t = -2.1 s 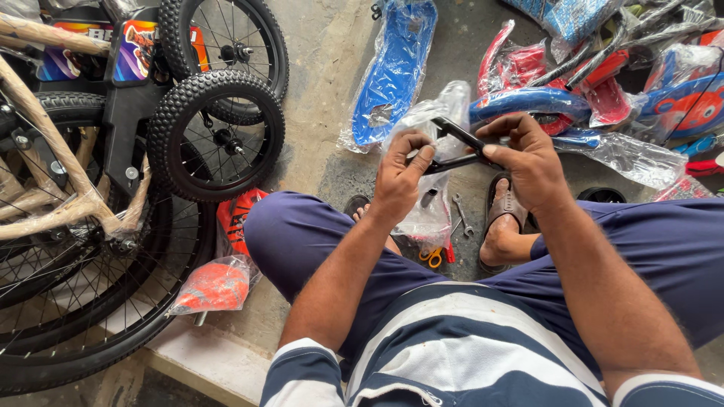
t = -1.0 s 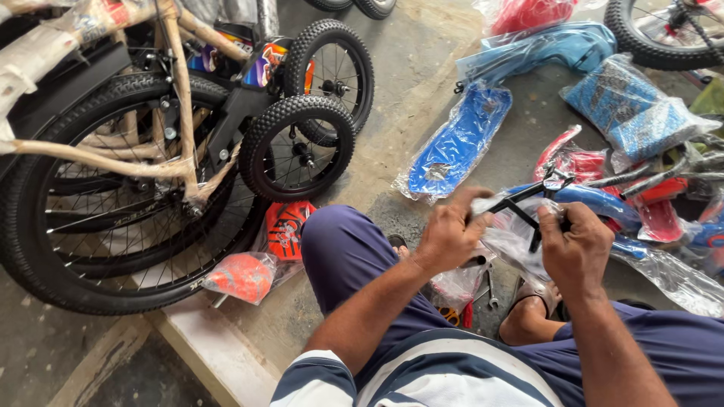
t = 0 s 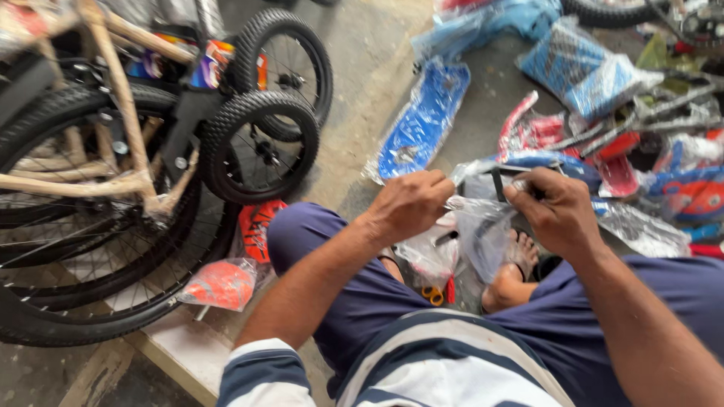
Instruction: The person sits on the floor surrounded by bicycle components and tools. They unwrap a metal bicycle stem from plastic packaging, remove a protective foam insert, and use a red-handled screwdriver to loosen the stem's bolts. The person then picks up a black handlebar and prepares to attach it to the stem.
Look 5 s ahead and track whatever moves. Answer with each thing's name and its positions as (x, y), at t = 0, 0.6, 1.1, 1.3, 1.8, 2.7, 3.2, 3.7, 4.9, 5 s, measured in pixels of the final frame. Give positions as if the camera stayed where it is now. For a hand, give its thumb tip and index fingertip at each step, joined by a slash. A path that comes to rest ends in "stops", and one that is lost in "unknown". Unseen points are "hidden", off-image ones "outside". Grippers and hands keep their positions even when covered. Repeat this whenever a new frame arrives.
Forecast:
black metal bicycle stem with clamp: (501, 181) (495, 165) (494, 186) (497, 196) (497, 218) (493, 209) (510, 177) (501, 184) (471, 203) (471, 207)
clear plastic bag of hardware: (481, 228) (475, 203) (467, 219) (465, 233) (468, 223) (476, 216) (464, 226) (459, 229) (488, 230) (489, 231)
left hand: (442, 200)/(442, 194) (458, 181)/(445, 195) (449, 170)/(457, 176) (469, 184)/(475, 198) (494, 221)/(498, 195) (490, 187)/(490, 195) (500, 189)/(490, 195) (486, 172)/(488, 188) (486, 213)/(480, 212) (485, 214)/(476, 213)
right hand: (509, 190)/(515, 190) (504, 188)/(510, 184) (499, 205)/(510, 208) (493, 212)/(502, 215) (496, 206)/(495, 196) (482, 221)/(504, 194) (502, 210)/(507, 201) (493, 230)/(487, 218) (491, 193)/(488, 182) (491, 194)/(487, 183)

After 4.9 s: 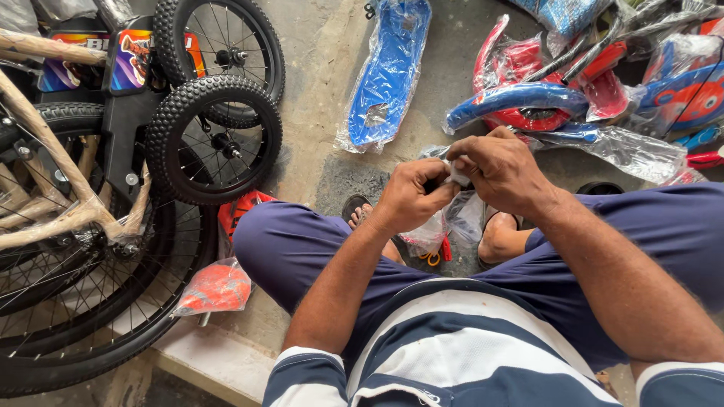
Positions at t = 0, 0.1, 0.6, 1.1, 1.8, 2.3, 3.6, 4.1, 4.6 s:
black metal bicycle stem with clamp: (439, 181) (440, 184) (462, 175) (468, 176) (475, 144) (474, 141) (442, 118) (406, 128) (399, 131)
clear plastic bag of hardware: (462, 206) (462, 207) (472, 216) (466, 206) (461, 193) (457, 185) (440, 150) (455, 135) (442, 141)
left hand: (456, 189)/(450, 188) (455, 190)/(446, 190) (464, 196)/(460, 190) (456, 185)/(450, 184) (453, 165)/(437, 173) (441, 151)/(431, 165) (458, 162)/(456, 165) (450, 166)/(449, 161) (428, 158)/(436, 140)
right hand: (458, 165)/(452, 155) (458, 166)/(452, 156) (463, 169)/(461, 163) (473, 193)/(458, 155) (459, 179)/(465, 165) (489, 175)/(479, 162) (471, 133)/(480, 134) (450, 157)/(442, 154) (447, 160)/(440, 160)

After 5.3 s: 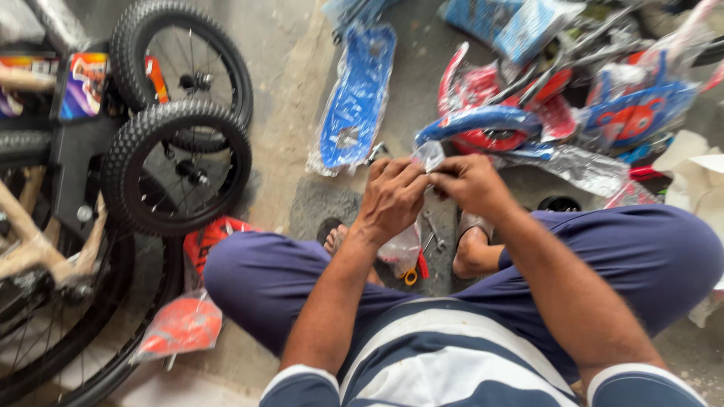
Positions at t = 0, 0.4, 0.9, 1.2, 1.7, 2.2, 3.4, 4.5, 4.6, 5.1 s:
black metal bicycle stem with clamp: (387, 158) (391, 148) (404, 146) (408, 150) (400, 147) (404, 144) (434, 208) (432, 211) (430, 209) (434, 183)
clear plastic bag of hardware: (428, 161) (436, 161) (424, 183) (425, 184) (420, 170) (422, 168) (436, 181) (432, 189) (429, 186) (419, 152)
left hand: (422, 190)/(429, 176) (421, 182)/(423, 166) (427, 176)/(427, 162) (424, 173)/(423, 168) (398, 157)/(397, 152) (413, 166)/(416, 153) (420, 178)/(417, 178) (423, 168)/(414, 166) (419, 166)/(415, 158) (418, 165)/(398, 170)
right hand: (432, 176)/(429, 173) (432, 183)/(430, 168) (436, 169)/(429, 167) (431, 171)/(425, 173) (424, 179)/(427, 177) (427, 169)/(429, 159) (450, 163)/(446, 154) (448, 183)/(440, 176) (445, 182)/(443, 176) (431, 148)/(441, 149)

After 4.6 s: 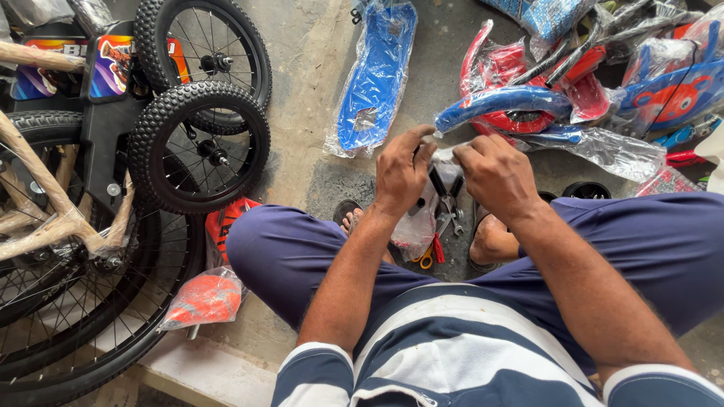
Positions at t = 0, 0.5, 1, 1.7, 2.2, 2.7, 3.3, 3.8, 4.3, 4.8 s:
black metal bicycle stem with clamp: (443, 188) (448, 161) (443, 171) (425, 178) (432, 160) (437, 150) (436, 134) (432, 129) stops
clear plastic bag of hardware: (443, 164) (434, 129) (431, 136) (435, 138) (438, 122) (435, 164) (451, 168) (440, 171) (446, 170) (442, 165)
left hand: (434, 143)/(429, 136) (433, 142)/(412, 148) (427, 160)/(428, 155) (434, 159)/(445, 146) (431, 138)/(438, 127) (436, 138)/(437, 129) (445, 158)/(447, 148) (439, 154)/(444, 142) (436, 152)/(439, 139) (442, 156)/(444, 141)
right hand: (460, 160)/(457, 154) (446, 124)/(456, 126) (437, 148)/(432, 152) (437, 164)/(437, 161) (441, 131)/(441, 128) (440, 135)/(441, 127) (455, 152)/(453, 148) (449, 154)/(447, 140) (449, 156)/(446, 152) (452, 150)/(447, 148)

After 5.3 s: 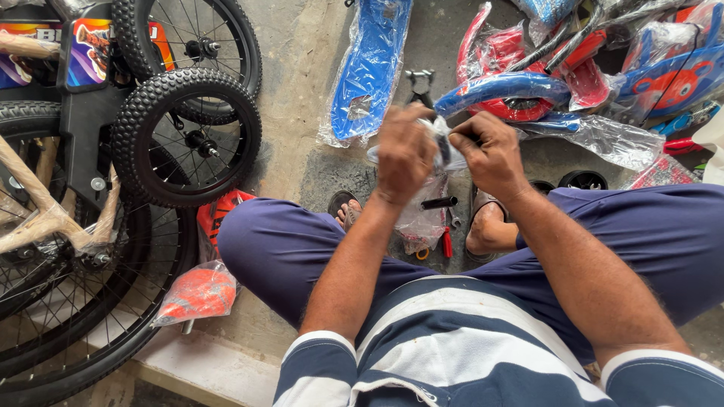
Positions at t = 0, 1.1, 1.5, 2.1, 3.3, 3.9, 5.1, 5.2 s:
black metal bicycle stem with clamp: (425, 111) (429, 111) (431, 108) (432, 108) (431, 110) (430, 114) (414, 170) (415, 168)
clear plastic bag of hardware: (441, 149) (440, 152) (441, 152) (439, 152) (436, 152) (434, 155) (373, 131) (371, 132)
left hand: (425, 133)/(426, 128) (440, 136)/(436, 130) (439, 138)/(439, 132) (438, 136)/(434, 131) (438, 136)/(433, 117) (426, 128)/(410, 113) (410, 141)/(402, 148) (408, 138)/(402, 144)
right hand: (455, 137)/(458, 135) (449, 130)/(444, 124) (447, 134)/(445, 126) (450, 132)/(455, 131) (443, 139)/(450, 120) (448, 142)/(451, 135) (431, 149)/(425, 149) (434, 143)/(426, 148)

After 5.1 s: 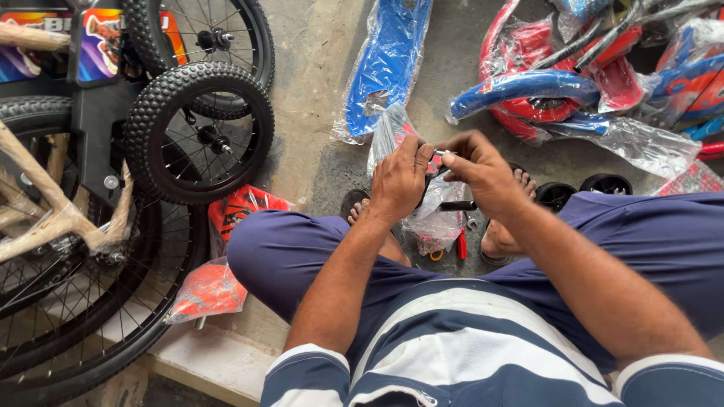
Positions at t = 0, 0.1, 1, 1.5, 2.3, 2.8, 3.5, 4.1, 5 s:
right hand: (451, 154)/(444, 153) (454, 148)/(445, 152) (453, 145)/(448, 143) (454, 152)/(458, 140) (452, 152)/(452, 142) (446, 152)/(446, 145) (456, 144)/(452, 141) (456, 143)/(450, 143) (453, 148)/(448, 151)

